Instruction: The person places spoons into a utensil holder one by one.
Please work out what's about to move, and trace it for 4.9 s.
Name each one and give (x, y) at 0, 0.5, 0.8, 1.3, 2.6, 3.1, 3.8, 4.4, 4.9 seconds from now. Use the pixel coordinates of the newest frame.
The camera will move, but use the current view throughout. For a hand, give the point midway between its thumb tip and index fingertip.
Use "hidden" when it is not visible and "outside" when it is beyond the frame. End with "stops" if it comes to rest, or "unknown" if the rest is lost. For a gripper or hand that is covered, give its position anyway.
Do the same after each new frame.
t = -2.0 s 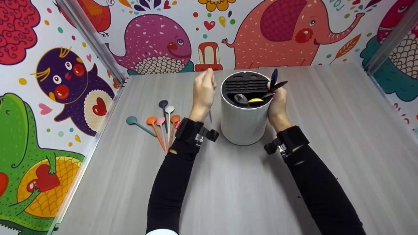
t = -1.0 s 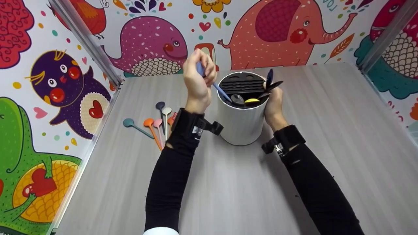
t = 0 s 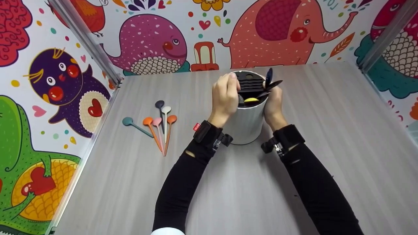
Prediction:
burnt orange spoon: (169, 133) (169, 133) (169, 133) (169, 133) hidden hidden hidden (190, 105) (195, 97)
left hand: (234, 85) (232, 91) (231, 92) (226, 90) (194, 97) (180, 113) (181, 118) (190, 110) (201, 99)

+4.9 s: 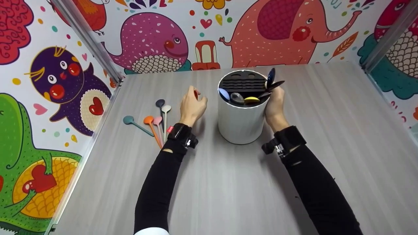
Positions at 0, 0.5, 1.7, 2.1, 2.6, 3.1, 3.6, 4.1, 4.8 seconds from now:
burnt orange spoon: (195, 96) (198, 91) (207, 87) (215, 88) (222, 92) (228, 96) (226, 94) (228, 94) (231, 93)
left hand: (201, 98) (204, 91) (186, 66) (200, 68) (216, 78) (227, 85) (235, 91) (235, 90) (218, 90)

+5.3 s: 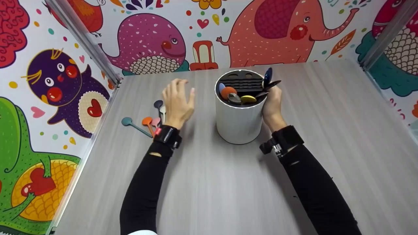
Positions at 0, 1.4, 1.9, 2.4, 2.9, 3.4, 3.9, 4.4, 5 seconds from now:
white spoon: (163, 115) hidden hidden hidden (185, 99) (188, 93) (192, 87) (198, 100) (204, 96)
left hand: (191, 89) (173, 115) (176, 118) (182, 112) (187, 105) (192, 100) (199, 91) (205, 85) (207, 73)

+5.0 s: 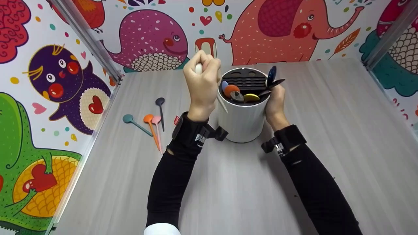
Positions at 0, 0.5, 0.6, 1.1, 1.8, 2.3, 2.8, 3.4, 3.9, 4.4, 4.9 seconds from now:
white spoon: (215, 93) (212, 85) (213, 85) (221, 89) (221, 88) (225, 91) (230, 96) (234, 100) (228, 96) stops
left hand: (211, 70) (202, 64) (203, 65) (218, 74) (230, 85) (234, 89) (239, 95) (240, 100) (234, 98) (226, 97) (209, 92)

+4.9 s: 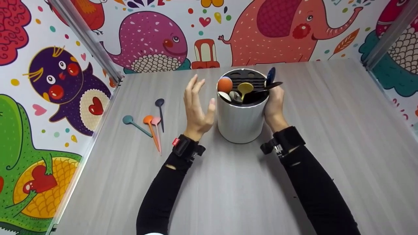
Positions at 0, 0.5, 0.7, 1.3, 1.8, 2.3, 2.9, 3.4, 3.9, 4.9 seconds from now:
pink spoon: (157, 134) (157, 134) (157, 134) hidden hidden hidden (164, 105) (168, 102) (175, 93) (186, 93)
left hand: (208, 93) (191, 94) (180, 96) (161, 112) (160, 122) (160, 118) (166, 105) (172, 104) (178, 93) (166, 66)

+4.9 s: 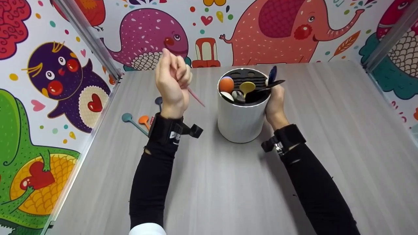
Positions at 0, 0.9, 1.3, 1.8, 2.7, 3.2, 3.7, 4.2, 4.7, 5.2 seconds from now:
pink spoon: (189, 90) (211, 83) (212, 83) (214, 82) (228, 83) (228, 90) (228, 97) stops
left hand: (167, 63) (186, 60) (188, 58) (192, 58) (230, 84) (233, 87) (235, 88) (231, 91) (214, 94) (178, 90)

